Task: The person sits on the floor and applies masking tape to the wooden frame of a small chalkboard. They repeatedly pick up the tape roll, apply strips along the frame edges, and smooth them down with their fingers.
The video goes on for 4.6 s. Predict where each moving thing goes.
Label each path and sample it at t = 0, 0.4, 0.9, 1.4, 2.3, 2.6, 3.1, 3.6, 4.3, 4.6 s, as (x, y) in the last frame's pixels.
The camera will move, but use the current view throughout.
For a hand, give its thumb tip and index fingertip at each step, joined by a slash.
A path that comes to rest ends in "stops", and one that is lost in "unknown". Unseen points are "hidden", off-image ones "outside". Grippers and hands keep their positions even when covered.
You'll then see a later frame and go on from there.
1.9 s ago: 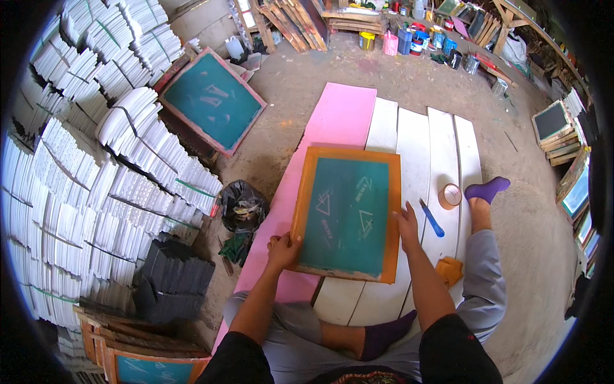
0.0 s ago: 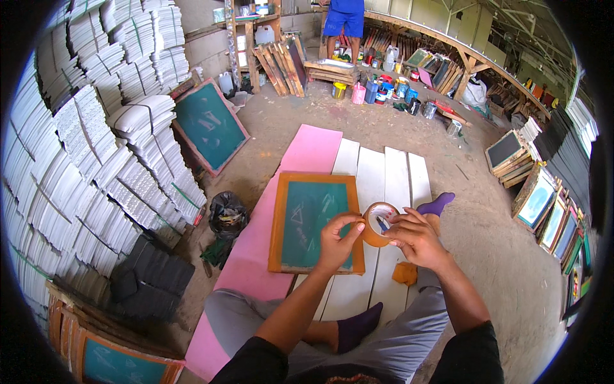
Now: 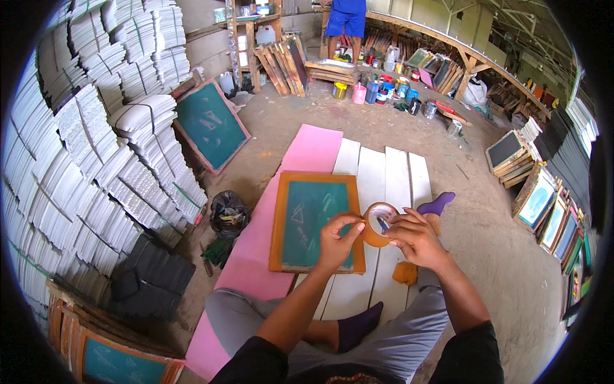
roll of brown tape: (381, 224) (373, 241) (366, 247) (361, 256) (329, 245) (351, 251) (387, 265) (380, 268) (373, 269) (374, 269)
left hand: (361, 224)/(359, 219) (352, 230)/(351, 232) (323, 238)/(322, 244) (322, 246)/(319, 250) (283, 231)/(284, 232) (260, 235)/(262, 237) (252, 254)/(253, 258) (258, 259)/(257, 261) stops
right hand: (392, 244)/(387, 235) (374, 262)/(377, 233) (363, 263)/(361, 240) (357, 270)/(356, 249) (328, 255)/(326, 236) (347, 261)/(348, 243) (381, 274)/(385, 258) (376, 267)/(379, 261) (369, 268)/(372, 264) (369, 267)/(373, 265)

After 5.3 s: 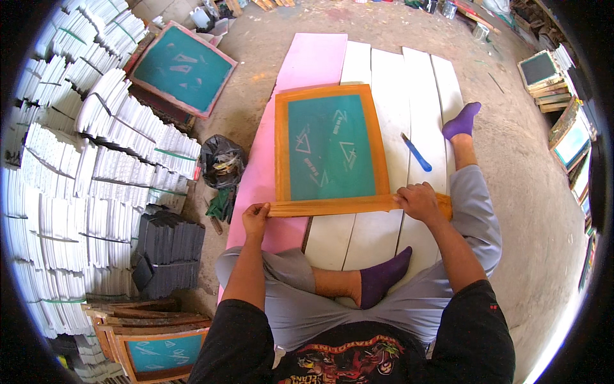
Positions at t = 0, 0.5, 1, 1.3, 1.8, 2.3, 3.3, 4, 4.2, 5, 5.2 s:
roll of brown tape: (401, 201) (403, 200) (403, 201) (403, 200) (405, 200) (405, 199) (403, 197) (401, 198) (401, 198) (409, 198) (416, 199)
left hand: (268, 203)/(267, 206) (268, 203)/(267, 205) (269, 204)/(268, 206) (270, 204)/(268, 206) (272, 205)/(269, 207) (274, 205)/(271, 206) (289, 205)/(273, 191) (289, 204)/(271, 191) (303, 204)/(287, 188) (384, 225)/(388, 198) (385, 224)/(389, 198)
right hand: (398, 198)/(403, 197) (398, 199)/(403, 196) (398, 199)/(404, 196) (397, 198)/(404, 195) (398, 198)/(405, 195) (400, 198)/(405, 195) (398, 196)/(404, 193) (398, 198)/(404, 194) (397, 199)/(402, 195) (405, 211)/(408, 190) (412, 211)/(413, 190)

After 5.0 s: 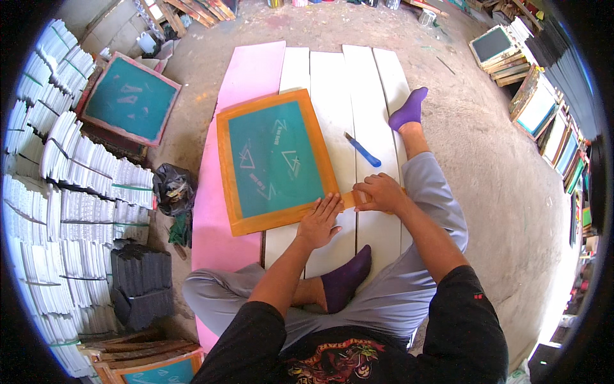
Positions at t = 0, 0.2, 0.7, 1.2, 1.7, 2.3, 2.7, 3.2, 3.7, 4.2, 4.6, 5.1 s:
roll of brown tape: (362, 197) (371, 196) (371, 193) (381, 190) (383, 190) (377, 191) (379, 190) (381, 191) (380, 191) (388, 188) (383, 188) (373, 134)
blue-handled knife: (364, 151) (364, 151) (364, 151) (365, 149) (393, 214) (351, 207) (353, 205) (354, 204) (354, 205) (383, 222) (388, 172) (374, 139)
left hand: (342, 227)/(341, 200) (342, 226)/(342, 200) (347, 207)/(367, 194) (342, 211)/(365, 193) (349, 194)/(361, 186) (350, 189)/(364, 186) (351, 189)/(364, 186) (354, 190)/(366, 187) (352, 188)/(365, 185) (354, 182)/(374, 182) (347, 182)/(372, 183) (289, 192)/(292, 175)
right hand: (360, 211)/(360, 189) (368, 209)/(366, 188) (368, 194)/(361, 170) (373, 158)/(369, 146) (389, 226)/(391, 211) (354, 227)/(353, 204) (354, 226)/(354, 204) (354, 224)/(355, 204) (355, 223)/(355, 208) (379, 234)/(385, 222) (387, 192)/(391, 170) (373, 150)/(381, 137)

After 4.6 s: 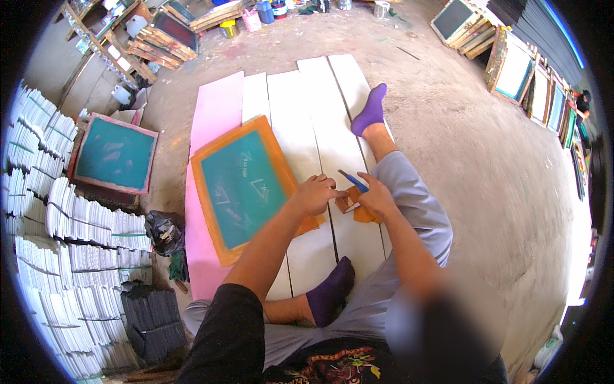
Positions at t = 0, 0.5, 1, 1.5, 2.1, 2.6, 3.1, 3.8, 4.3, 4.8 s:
wooden frame with green screen: (247, 189) (247, 189) (247, 189) (247, 189) (247, 189) (247, 189) (246, 195) (235, 195) (245, 193) (245, 193)
roll of brown tape: (349, 200) (331, 147) stops
blue-handled knife: (355, 181) (335, 151) (327, 178) (333, 179) stops
orange cloth: (366, 214) (366, 214) (366, 214) (366, 214) (366, 214) (366, 214) (366, 214) (366, 214) (366, 214) (341, 202)
left hand: (318, 200)/(342, 195) (264, 219)/(263, 204) (212, 257)/(207, 252) (223, 257)/(218, 254) (225, 257)/(220, 253) (223, 257)/(218, 253) (225, 254)/(226, 251) (206, 252)/(212, 249) (218, 253)/(221, 252) (228, 248)/(231, 248)
right hand: (360, 200)/(361, 177) (339, 162)/(344, 146) (333, 183)/(337, 170) (323, 206)/(329, 210) (325, 208)/(332, 211) (334, 202)/(339, 202) (328, 214)/(327, 206) (315, 231)/(318, 218) (337, 217)/(339, 206) (342, 207)/(345, 199)

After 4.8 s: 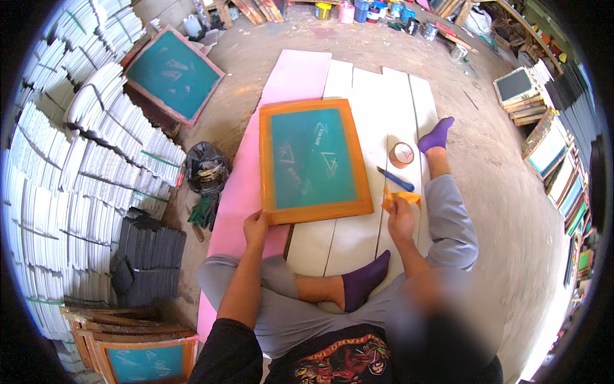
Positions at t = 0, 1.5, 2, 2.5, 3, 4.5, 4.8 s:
orange cloth: (400, 200) (342, 203) (355, 208) (285, 198) (280, 162) (356, 178) (344, 123)
left hand: (265, 209)/(265, 210) (259, 207)/(260, 221) (256, 204)/(263, 215) (253, 202)/(267, 216) (251, 199)/(267, 217) (268, 212)/(260, 214) (267, 216)/(260, 218)
right hand: (390, 207)/(395, 200) (321, 231)/(336, 206) (325, 237)/(341, 210) (265, 237)/(269, 211) (261, 183)/(267, 164) (347, 192)/(358, 172) (334, 134)/(343, 120)

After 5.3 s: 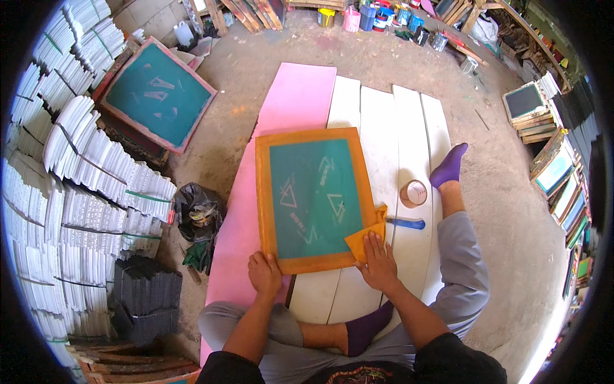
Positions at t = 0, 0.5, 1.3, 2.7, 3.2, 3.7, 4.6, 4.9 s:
wooden frame with green screen: (315, 199) (317, 202) (318, 199) (316, 194) (317, 196) (317, 179) (328, 241) (333, 224)
orange cloth: (367, 239) (349, 134) (277, 201) (404, 255) stops
left hand: (271, 254)/(263, 256) (273, 260)/(265, 261) (270, 257)/(266, 255) (259, 247)/(255, 242) (260, 245)/(258, 244) (176, 200)/(218, 181) (211, 207)/(224, 193) (197, 216)/(215, 202)
right hand: (358, 257)/(369, 231) (341, 146)/(355, 133) (262, 245)/(263, 219) (393, 225)/(398, 216) (373, 240)/(376, 234) (437, 178)/(413, 177) (425, 199)/(429, 174) (430, 201)/(439, 172)

